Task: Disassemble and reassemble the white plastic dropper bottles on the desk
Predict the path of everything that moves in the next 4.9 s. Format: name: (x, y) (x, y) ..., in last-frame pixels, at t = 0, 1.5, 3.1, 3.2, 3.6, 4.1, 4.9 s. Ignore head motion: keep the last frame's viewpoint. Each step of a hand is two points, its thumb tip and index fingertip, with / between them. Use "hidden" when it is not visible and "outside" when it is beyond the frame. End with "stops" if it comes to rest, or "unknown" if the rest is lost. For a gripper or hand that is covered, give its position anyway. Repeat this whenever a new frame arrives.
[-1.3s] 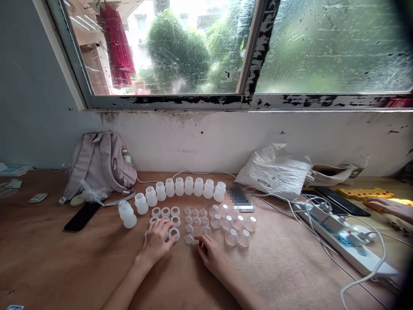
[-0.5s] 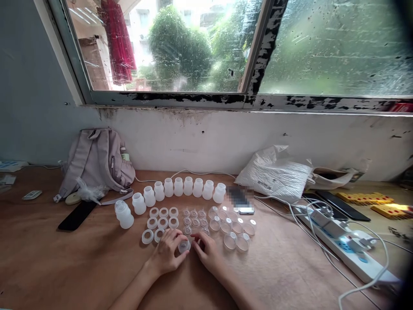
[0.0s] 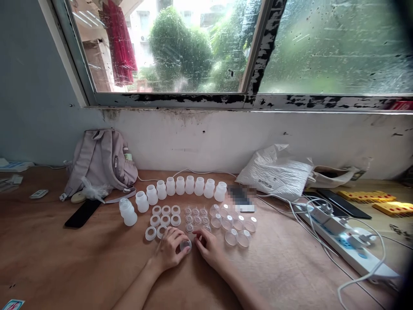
white plastic bottle: (142, 202) (142, 202) (142, 202) (142, 202) (142, 202) (147, 204) (191, 230)
white screw collar ring: (185, 245) (196, 241) (189, 240) (189, 240) (191, 235) (192, 234) (205, 229)
clear silicone nipple: (185, 245) (195, 241) (192, 239) (192, 239) (196, 236) (196, 235) (209, 228)
left hand: (187, 247)/(189, 241) (193, 247)/(197, 238) (187, 232)/(192, 233) unknown
right hand: (197, 239)/(192, 236) (197, 244)/(193, 238) (194, 241)/(197, 245) (194, 241)/(198, 246) (200, 234)/(201, 240) (199, 234)/(201, 238) (213, 224)/(211, 224)

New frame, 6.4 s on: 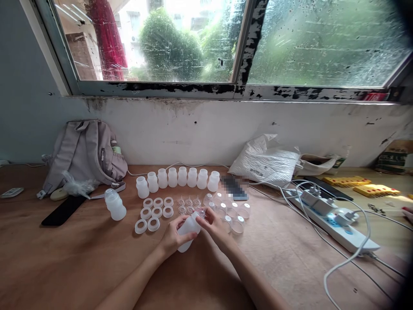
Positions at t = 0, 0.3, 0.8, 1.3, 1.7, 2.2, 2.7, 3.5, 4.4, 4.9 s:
white plastic bottle: (187, 231) (187, 229) (186, 228) (187, 227) (185, 225) (188, 234) (188, 232) (184, 232) (174, 222) (167, 216)
white screw collar ring: (196, 220) (194, 216) (195, 216) (193, 214) (192, 212) (198, 220) (197, 218) (194, 219) (173, 207) (160, 200)
clear silicone nipple: (198, 215) (198, 212) (198, 211) (197, 209) (195, 206) (201, 214) (201, 212) (197, 212) (173, 200) (157, 192)
clear dome cap: hidden hidden hidden hidden (211, 211) (216, 202) (203, 211) (197, 213) (173, 201) (158, 193)
right hand: (198, 216)/(196, 210) (198, 215)/(194, 209) (198, 219)/(195, 208) (201, 215)/(198, 202) (211, 210)/(211, 203) (223, 203)/(224, 195) (209, 210)/(207, 204) (204, 215)/(201, 209) (199, 222)/(199, 208) (200, 219)/(198, 208)

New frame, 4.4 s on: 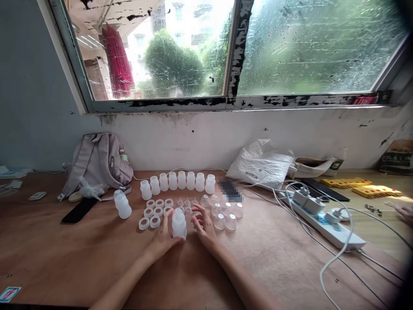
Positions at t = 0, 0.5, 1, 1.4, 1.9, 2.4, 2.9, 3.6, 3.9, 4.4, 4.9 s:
white plastic bottle: (170, 216) (165, 210) (134, 199) (134, 200) (134, 200) (132, 197) stops
white screw collar ring: (171, 204) (160, 198) (132, 187) stops
white screw collar ring: (155, 222) (155, 222) (155, 222) (155, 222) (155, 222) (155, 222) (158, 223) (184, 227) (182, 229) (182, 223) (185, 225)
clear silicone nipple: (170, 198) (158, 192) hidden hidden hidden (129, 185) stops
clear silicone nipple: hidden hidden (191, 217) (191, 217) (191, 217) (191, 217) (182, 232) (183, 227) (181, 227) (177, 222) (180, 224)
clear dome cap: (170, 199) (158, 192) (131, 183) stops
right hand: (193, 217)/(194, 206) (194, 215)/(193, 206) (193, 214)/(192, 207) (193, 215)/(191, 209) (198, 215)/(195, 210) (194, 216)/(194, 217) (185, 226)/(183, 224) (192, 218)/(188, 220) (191, 220)/(187, 221) (187, 228)/(181, 219) (188, 224)/(188, 224)

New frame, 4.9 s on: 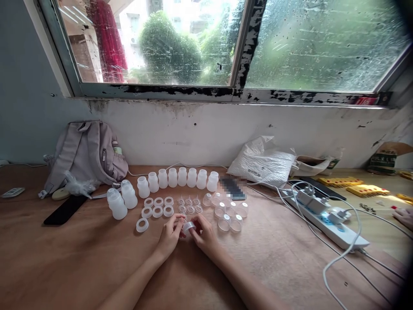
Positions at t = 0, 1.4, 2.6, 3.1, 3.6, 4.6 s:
white plastic bottle: (143, 188) (143, 188) (143, 188) (143, 188) (143, 184) (186, 219)
white screw collar ring: (188, 227) (191, 227) (181, 221) (181, 222) (191, 210) (198, 207)
clear silicone nipple: (185, 227) (189, 229) (185, 221) (185, 223) (196, 212) (202, 207)
left hand: (183, 219)/(187, 221) (186, 236)/(192, 223) (179, 216)/(183, 216) (180, 215)/(182, 223) (150, 187)/(144, 182) (193, 226)/(189, 210)
right hand: (192, 226)/(192, 226) (195, 227)/(197, 228) (189, 222)/(186, 222) (188, 224)/(189, 231) (197, 213)/(196, 217) (206, 210)/(202, 208)

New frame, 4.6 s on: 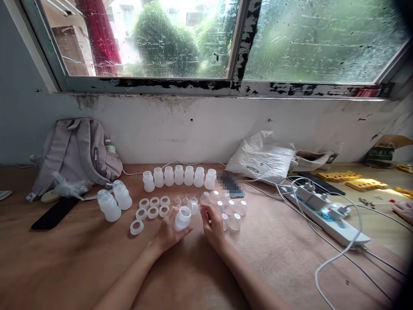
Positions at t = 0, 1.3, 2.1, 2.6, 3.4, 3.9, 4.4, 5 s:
white plastic bottle: (182, 220) (178, 220) (186, 221) (177, 210) (181, 217) (180, 218) (178, 222) (187, 225)
white screw collar ring: (194, 208) (190, 214) (194, 210) (183, 200) (190, 206) (191, 206) (188, 209) (188, 215)
clear silicone nipple: (199, 208) (196, 212) (196, 206) (185, 194) (193, 200) (194, 200) (191, 203) (188, 208)
clear dome cap: (205, 198) (205, 198) (205, 198) (203, 197) (198, 195) (194, 201) (192, 204) (188, 209)
left hand: (190, 227)/(185, 211) (183, 227)/(183, 210) (192, 227)/(188, 208) (182, 215)/(175, 199) (186, 222)/(185, 207) (187, 223)/(186, 209) (186, 223)/(186, 218) (193, 234)/(188, 217)
right hand: (203, 210)/(199, 208) (199, 212)/(196, 209) (197, 213)/(194, 203) (190, 202)/(188, 191) (206, 193)/(203, 187) (199, 199)/(196, 195) (198, 203)/(195, 199) (200, 205)/(193, 195)

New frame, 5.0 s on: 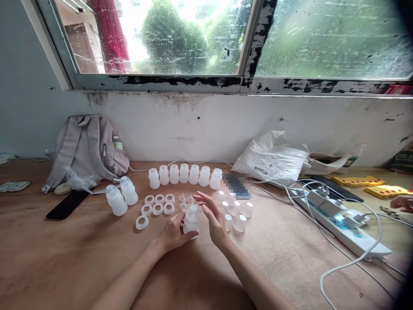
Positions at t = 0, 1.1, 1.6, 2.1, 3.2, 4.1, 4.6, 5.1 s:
white plastic bottle: (191, 224) (141, 188) (142, 188) hidden (142, 187) stops
white screw collar ring: (192, 214) (139, 176) (140, 176) hidden (140, 178) stops
white screw collar ring: (169, 208) (169, 208) (169, 208) (169, 208) (187, 221) (194, 211) (195, 213) (194, 215)
clear silicone nipple: (193, 208) (137, 170) hidden hidden (138, 173) stops
clear silicone nipple: hidden (185, 217) (185, 217) (185, 217) (187, 220) (192, 212) (193, 214) (193, 216)
clear dome cap: (193, 208) (137, 171) (139, 172) hidden (138, 174) stops
left hand: (197, 233)/(192, 216) (145, 174)/(139, 170) (145, 175)/(141, 171) (158, 184)/(155, 175) (190, 229)/(190, 216) (192, 214)/(194, 210) (191, 219)/(195, 209) (189, 220)/(194, 210)
right hand: (205, 205)/(198, 194) (201, 205)/(198, 201) (195, 213)/(191, 206) (191, 219)/(187, 211) (197, 218)/(191, 211) (195, 211)/(199, 213) stops

